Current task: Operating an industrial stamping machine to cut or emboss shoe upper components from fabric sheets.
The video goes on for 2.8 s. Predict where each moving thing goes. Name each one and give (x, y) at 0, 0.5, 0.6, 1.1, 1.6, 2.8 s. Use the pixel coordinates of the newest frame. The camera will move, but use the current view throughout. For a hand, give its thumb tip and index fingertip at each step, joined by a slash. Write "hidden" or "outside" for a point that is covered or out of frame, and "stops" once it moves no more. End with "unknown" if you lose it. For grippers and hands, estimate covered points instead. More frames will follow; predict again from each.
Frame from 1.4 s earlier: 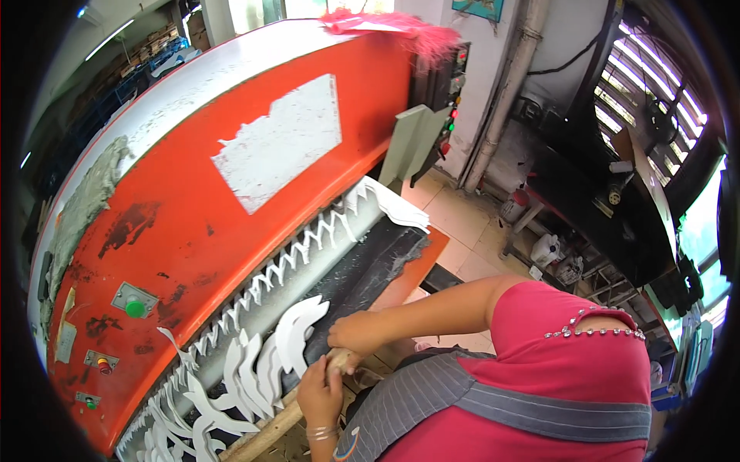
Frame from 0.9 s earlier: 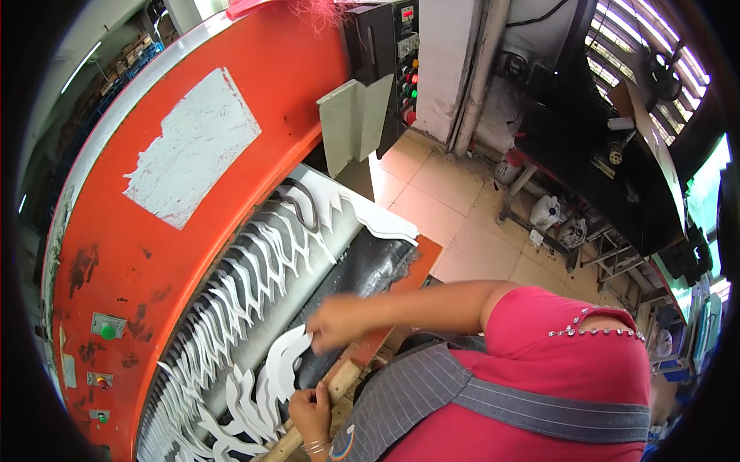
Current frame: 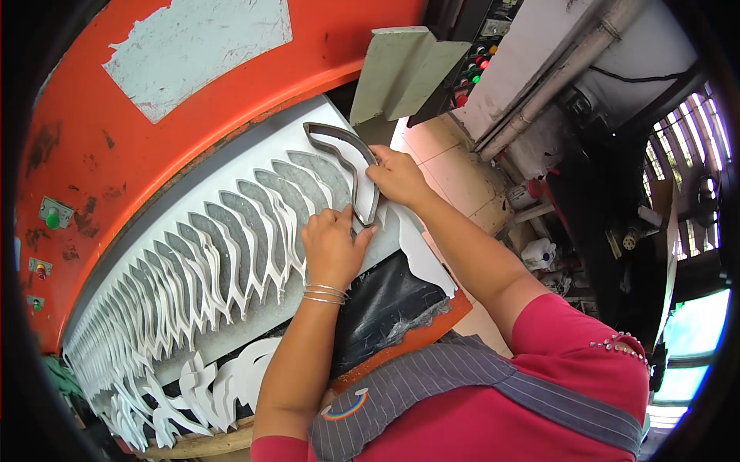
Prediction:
curved metal cutting die: (354, 162) (361, 158) (358, 157) hidden hidden (327, 142)
left hand: (373, 232)/(348, 210) (378, 230)/(356, 206) (374, 231)/(352, 204) (100, 322)/(90, 323) unknown
right hand: (371, 169)/(367, 151) (377, 166)/(376, 147) (371, 164)/(377, 144) (274, 262)/(270, 222) (90, 346)/(79, 325) (338, 156)/(315, 143)

